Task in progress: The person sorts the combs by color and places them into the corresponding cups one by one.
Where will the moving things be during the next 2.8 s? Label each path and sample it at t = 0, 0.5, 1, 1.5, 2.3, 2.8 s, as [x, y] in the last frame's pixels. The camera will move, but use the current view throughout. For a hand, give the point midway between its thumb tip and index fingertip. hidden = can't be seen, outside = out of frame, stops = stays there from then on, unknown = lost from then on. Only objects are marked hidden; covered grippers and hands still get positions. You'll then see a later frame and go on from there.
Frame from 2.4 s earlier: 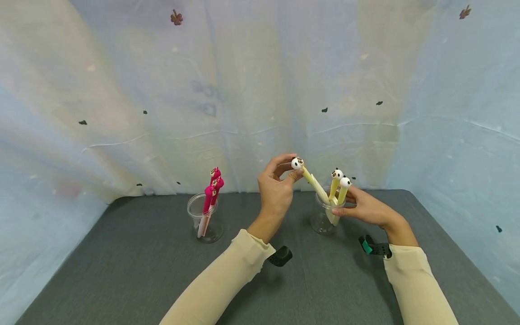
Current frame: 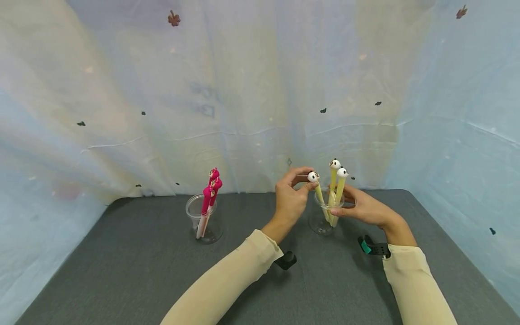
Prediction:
yellow comb with panda head: [333, 188] [323, 193] [323, 193] [323, 193] [317, 192] [313, 192]
yellow comb with panda head: [337, 200] [329, 203] [329, 203] [329, 203] [323, 202] [319, 201]
left hand: [313, 176] [315, 176] [315, 177] [313, 175] [309, 174] [301, 174]

